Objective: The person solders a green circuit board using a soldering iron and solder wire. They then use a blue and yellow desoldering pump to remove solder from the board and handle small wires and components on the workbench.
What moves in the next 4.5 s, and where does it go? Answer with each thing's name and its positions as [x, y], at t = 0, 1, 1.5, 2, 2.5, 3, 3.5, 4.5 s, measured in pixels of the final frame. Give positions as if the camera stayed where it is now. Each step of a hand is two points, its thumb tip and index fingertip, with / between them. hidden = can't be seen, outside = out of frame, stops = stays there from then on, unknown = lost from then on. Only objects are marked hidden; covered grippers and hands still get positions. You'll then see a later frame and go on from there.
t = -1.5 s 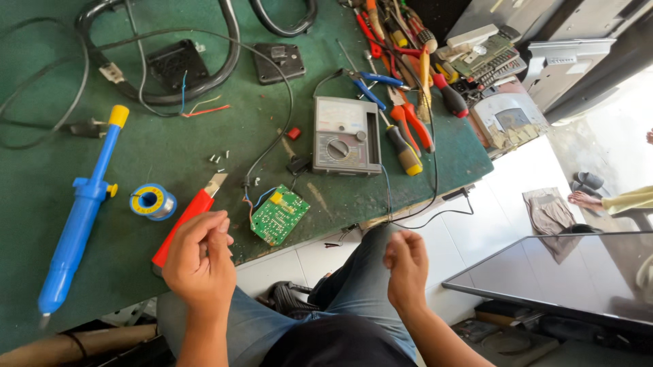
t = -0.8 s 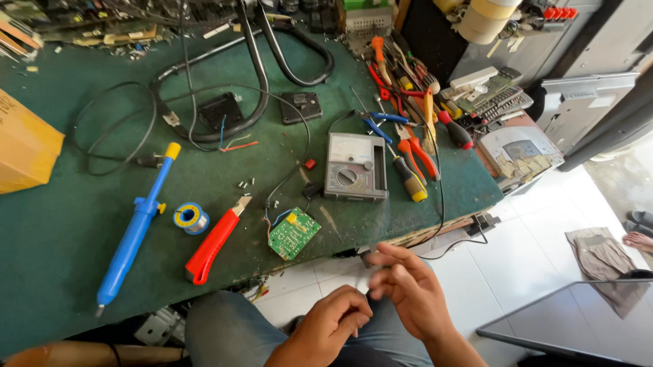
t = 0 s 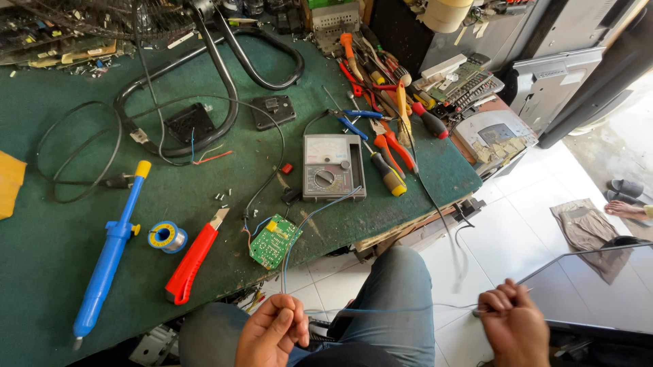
grey analog multimeter: [334, 166] [334, 169] [311, 148] stops
red test probe: hidden [278, 332] [284, 326] [304, 310] [323, 306] [301, 212] [304, 221] [303, 220]
black test probe: [490, 309] hidden hidden hidden hidden [295, 202] [302, 203] [302, 201]
left hand: [295, 313]/[299, 314] [232, 320]/[233, 305] [245, 308]/[245, 299] [280, 293]/[279, 290] [246, 286]/[246, 283] [240, 236]/[239, 232] [251, 236]/[251, 234] [252, 240]/[251, 235]
right hand: [518, 281]/[515, 285] [353, 205]/[357, 173] [340, 246]/[318, 224] [304, 318]/[307, 291] [310, 314]/[304, 284] [292, 214]/[289, 191] [291, 219]/[289, 217] [287, 220]/[284, 217]

